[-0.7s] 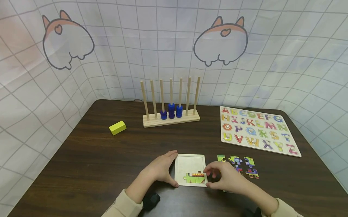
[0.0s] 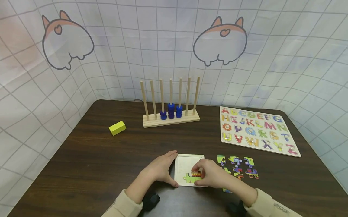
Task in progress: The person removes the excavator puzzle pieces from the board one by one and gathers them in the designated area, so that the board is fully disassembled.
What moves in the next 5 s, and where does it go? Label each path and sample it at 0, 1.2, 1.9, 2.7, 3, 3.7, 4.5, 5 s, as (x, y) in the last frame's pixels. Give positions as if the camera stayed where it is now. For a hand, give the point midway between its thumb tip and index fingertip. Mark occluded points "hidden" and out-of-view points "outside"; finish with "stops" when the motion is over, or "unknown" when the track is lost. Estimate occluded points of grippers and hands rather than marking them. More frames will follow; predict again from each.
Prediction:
green jigsaw edge piece with side tabs: (190, 178) (189, 178) (189, 178) (188, 177) (192, 175) (220, 174) (243, 186) (242, 187)
right hand: (192, 176) (191, 177) (191, 176) (190, 172) (194, 169) (221, 169) (241, 179) (240, 179)

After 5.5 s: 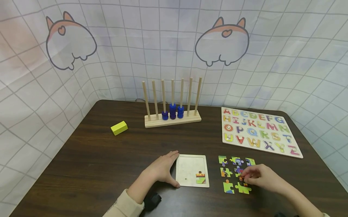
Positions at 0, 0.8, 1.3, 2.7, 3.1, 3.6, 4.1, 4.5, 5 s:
green jigsaw corner piece with orange stripe: (201, 178) (201, 178) (201, 178) (200, 178) (200, 177) (207, 176) (229, 174) (248, 180) (257, 187)
right hand: (239, 176) (216, 169) (201, 172) (199, 176) (199, 176) (206, 173) (227, 172) (244, 177) (252, 182)

